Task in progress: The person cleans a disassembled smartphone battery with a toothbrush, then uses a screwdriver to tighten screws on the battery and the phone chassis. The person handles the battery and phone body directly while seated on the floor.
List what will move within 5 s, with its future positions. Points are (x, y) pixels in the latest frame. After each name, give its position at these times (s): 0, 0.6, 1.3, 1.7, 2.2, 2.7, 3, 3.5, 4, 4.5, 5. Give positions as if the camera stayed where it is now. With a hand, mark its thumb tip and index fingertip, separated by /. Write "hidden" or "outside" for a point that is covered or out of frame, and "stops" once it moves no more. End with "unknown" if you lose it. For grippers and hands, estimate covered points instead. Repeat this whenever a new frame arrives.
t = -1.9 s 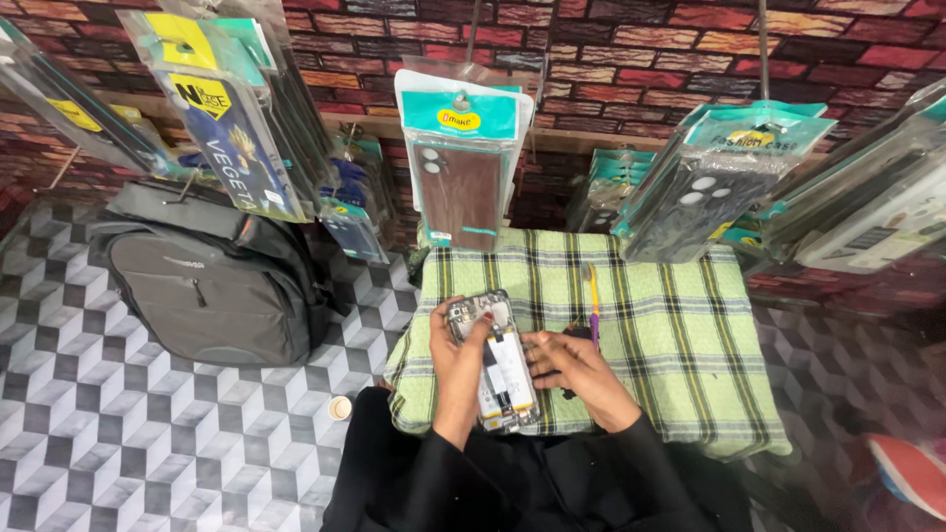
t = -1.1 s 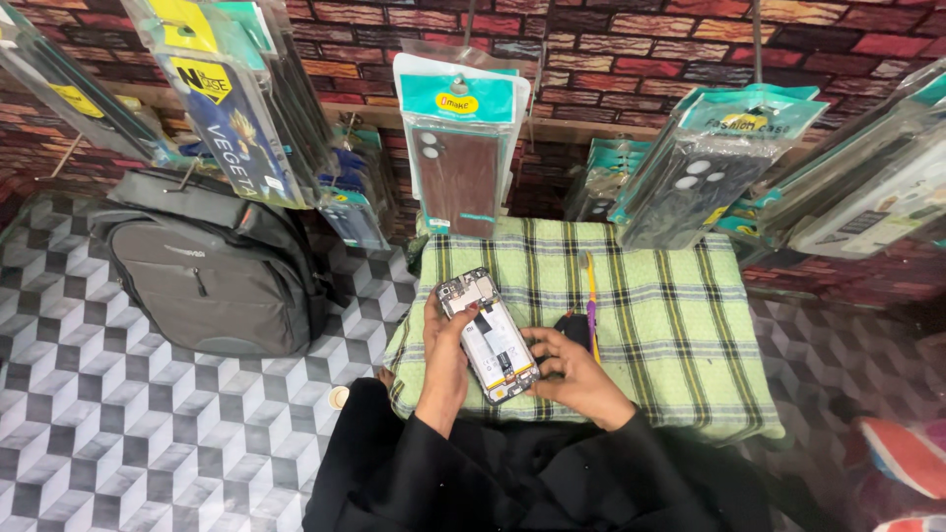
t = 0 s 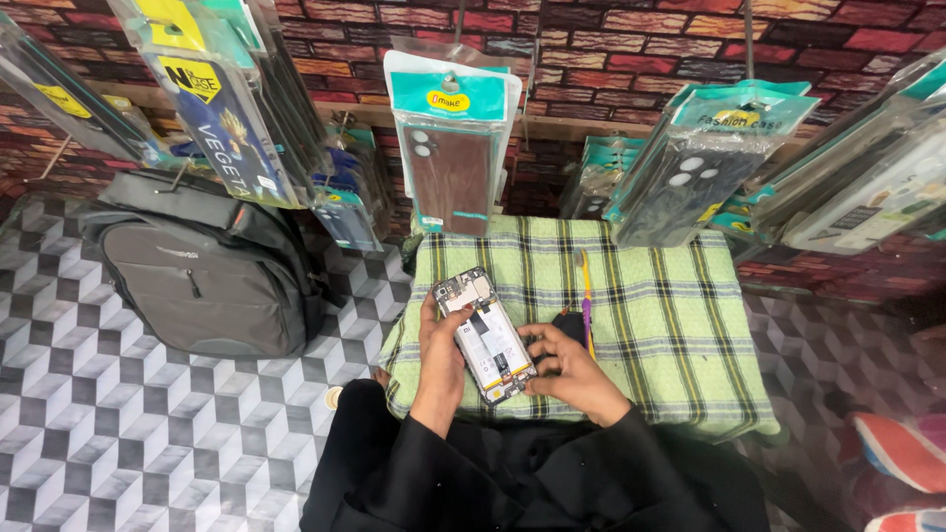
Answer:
opened smartphone chassis: (485, 335) (491, 334) (508, 344) (514, 347) stops
left hand: (465, 310)/(446, 283) (484, 340)/(446, 292) (508, 338)/(487, 294) (517, 338)/(498, 298) (525, 341)/(505, 300) (513, 330)/(503, 300) stops
right hand: (528, 391)/(517, 334) (528, 398)/(517, 340) (514, 354)/(521, 326) (529, 328)/(527, 307) (527, 324)/(521, 310) (525, 325)/(520, 311) (527, 326)/(523, 313) (529, 330)/(524, 315) (530, 337)/(523, 316) (522, 326)/(518, 313) (526, 328)/(520, 312)

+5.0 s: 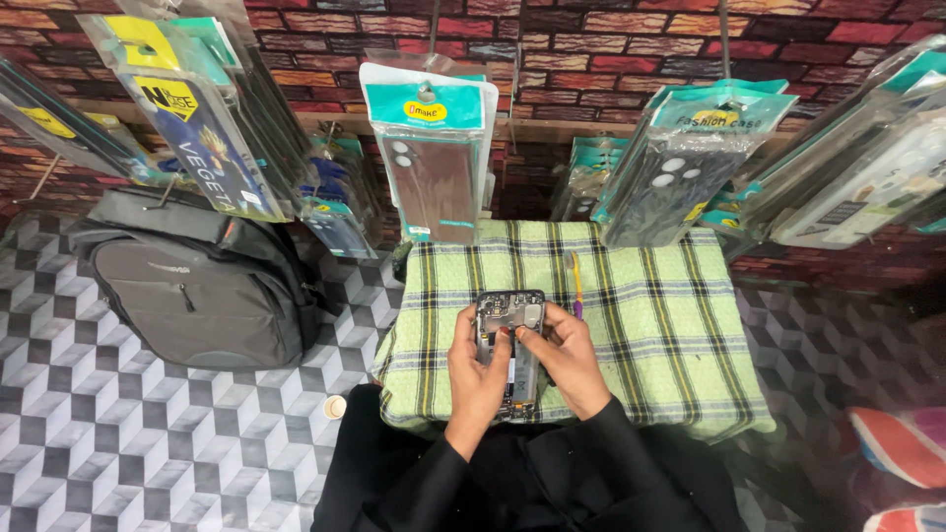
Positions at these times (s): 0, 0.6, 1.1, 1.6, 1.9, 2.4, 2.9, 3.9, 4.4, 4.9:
opened smartphone chassis: (511, 355) (508, 354) (504, 352) (472, 348) (477, 344) (477, 344) (492, 372) stops
flat black phone cover plate: (565, 326) (565, 326) (565, 326) (565, 326) (565, 326) (565, 326) (565, 326) (584, 336) (511, 295) (507, 294)
yellow and purple toothbrush: (578, 303) (578, 303) (578, 303) (578, 303) (578, 303) (578, 303) (578, 303) (614, 311) (572, 370) (571, 357)
black and red screwdriver: hidden hidden hidden (537, 344) (531, 351) (601, 314) (621, 320) (599, 344) stops
left hand: (507, 331)/(496, 305) (508, 330)/(497, 305) (503, 326)/(490, 300) (464, 323)/(442, 300) (468, 322)/(451, 288) (481, 325)/(440, 276) (565, 385)/(574, 353) (562, 349)/(566, 329) (487, 311)/(488, 288) (490, 319)/(484, 282)
right hand: (520, 331)/(514, 316) (522, 329)/(515, 315) (520, 326)/(513, 308) (559, 328)/(547, 306) (565, 372)/(533, 343) (596, 319)/(593, 304) (618, 320)/(626, 309) (623, 328)/(620, 297) (574, 372)/(573, 357) (573, 350)/(568, 336)

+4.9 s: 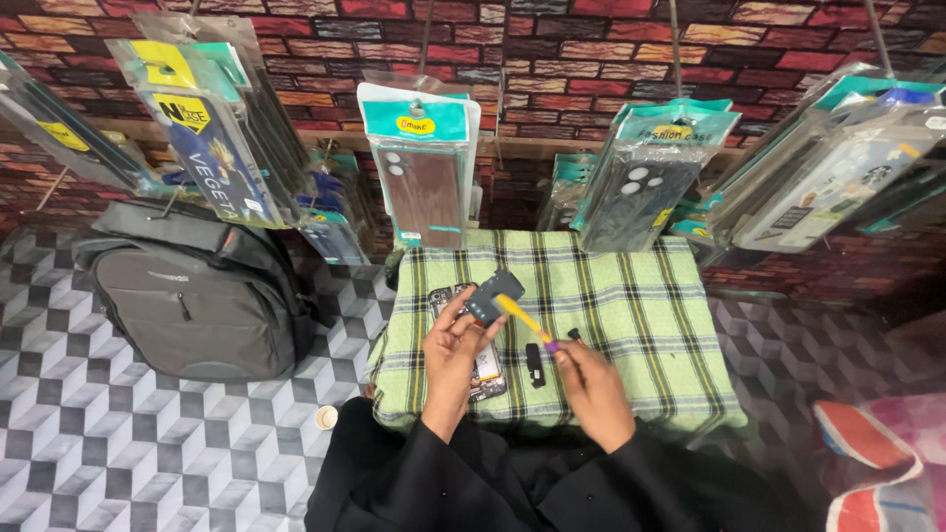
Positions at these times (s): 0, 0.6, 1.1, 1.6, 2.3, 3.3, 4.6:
flat black phone cover plate: (494, 297) (496, 301) (502, 305) (499, 308) (496, 309) (485, 330) (499, 326)
left hand: (479, 325)/(473, 290) (472, 315)/(472, 296) (478, 322)/(476, 296) (478, 328)/(480, 306) (477, 331)/(477, 309) (448, 319)/(456, 305) (516, 351)/(460, 277)

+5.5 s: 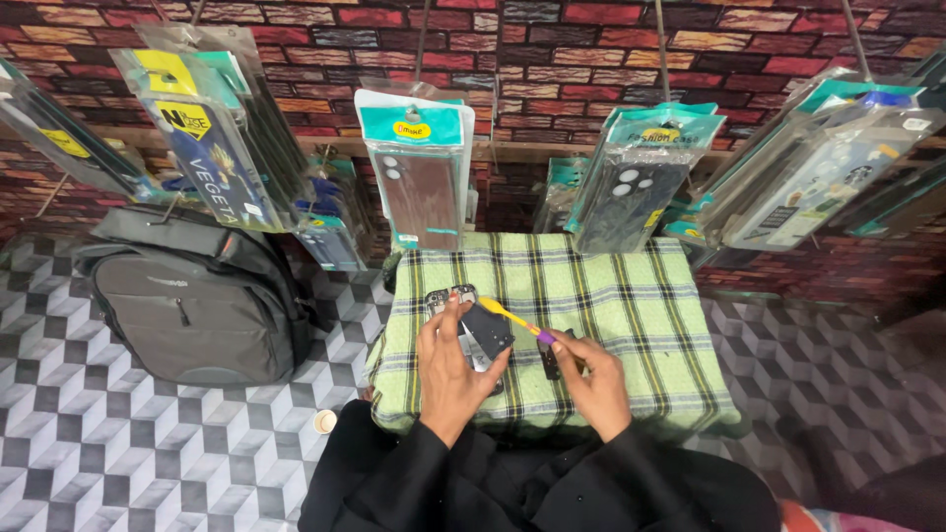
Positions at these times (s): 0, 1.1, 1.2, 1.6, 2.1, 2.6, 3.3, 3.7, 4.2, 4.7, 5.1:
flat black phone cover plate: (486, 330) (471, 318) (471, 317) (490, 326) (509, 349) (511, 349) (517, 362) stops
yellow and purple toothbrush: (542, 335) (550, 341) (547, 347) (562, 350) (583, 365) (588, 358) (585, 339) (570, 371) (570, 356) (577, 340) (566, 366)
left hand: (503, 349)/(450, 292) (492, 341)/(426, 296) (491, 341)/(427, 295) (505, 355)/(446, 293) (521, 386)/(475, 298) (519, 385)/(480, 301) (525, 397)/(491, 308) (524, 394)/(488, 307) (522, 394)/(492, 309) stops
right hand: (558, 348)/(552, 330) (570, 352)/(565, 336) (568, 358)/(562, 338) (582, 356)/(573, 340) (605, 368)/(589, 354) (608, 363)/(597, 342) (606, 349)/(595, 332) (588, 375)/(572, 362) (590, 365)/(576, 351) (602, 350)/(591, 332) (589, 369)/(575, 355)

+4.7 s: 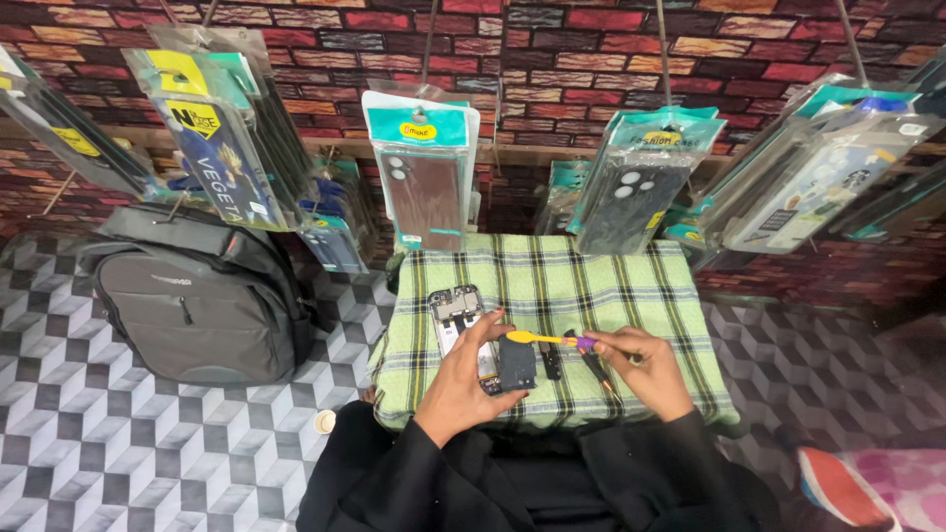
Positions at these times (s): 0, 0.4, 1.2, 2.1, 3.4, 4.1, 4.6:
flat black phone cover plate: (517, 361) (515, 358) (504, 348) (447, 339) (465, 300) (462, 310) (464, 310)
yellow and purple toothbrush: (578, 341) (566, 367) (603, 313) (563, 322) stops
left hand: (524, 397)/(496, 308) (522, 397)/(500, 309) (515, 379)/(477, 306) (426, 344)/(423, 328) (448, 305)/(439, 293) (444, 316)/(439, 304) (455, 324)/(438, 310)
right hand: (603, 352)/(592, 334) (589, 371)/(575, 356) (622, 328)/(616, 315) (499, 387)/(498, 376) (497, 302)/(488, 287) (491, 313)/(485, 300) (490, 315)/(492, 285)

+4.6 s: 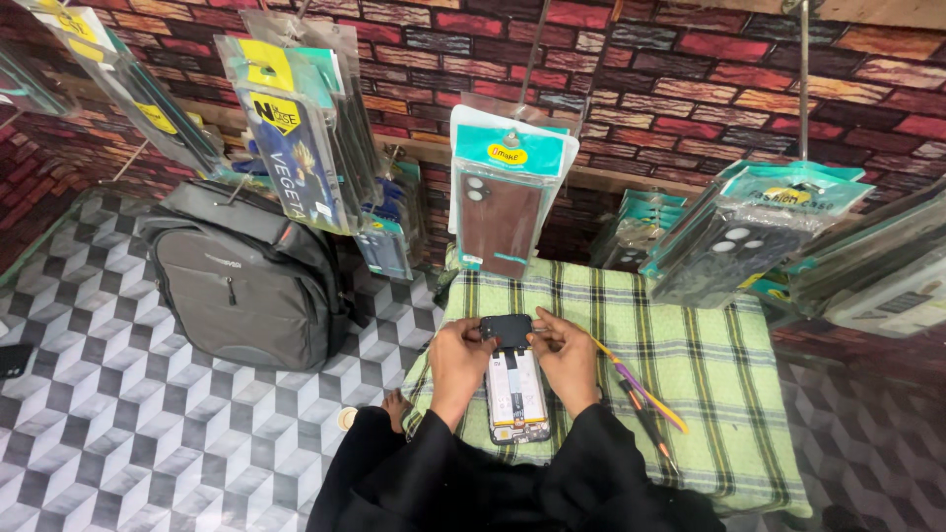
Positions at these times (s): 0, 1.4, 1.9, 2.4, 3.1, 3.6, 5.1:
opened smartphone chassis: (514, 380) (523, 376) (526, 377) (502, 369) (499, 366) stops
flat black phone cover plate: (506, 331) (531, 325) (533, 328) (496, 321) stops
small black speaker module: (600, 405) (600, 405) (600, 405) (600, 405) (598, 405) (602, 428) (590, 404)
left hand: (494, 343)/(479, 325) (504, 324)/(497, 303) (510, 323)/(512, 315) (476, 320)/(473, 310) (473, 347)/(458, 307) (502, 406)/(494, 376) (484, 387)/(490, 373)
right hand: (531, 339)/(538, 307) (549, 341)/(550, 313) (554, 344)/(555, 315) (590, 337)/(581, 306) (620, 424)/(578, 387) (582, 429)/(583, 410) (637, 399)/(635, 389)

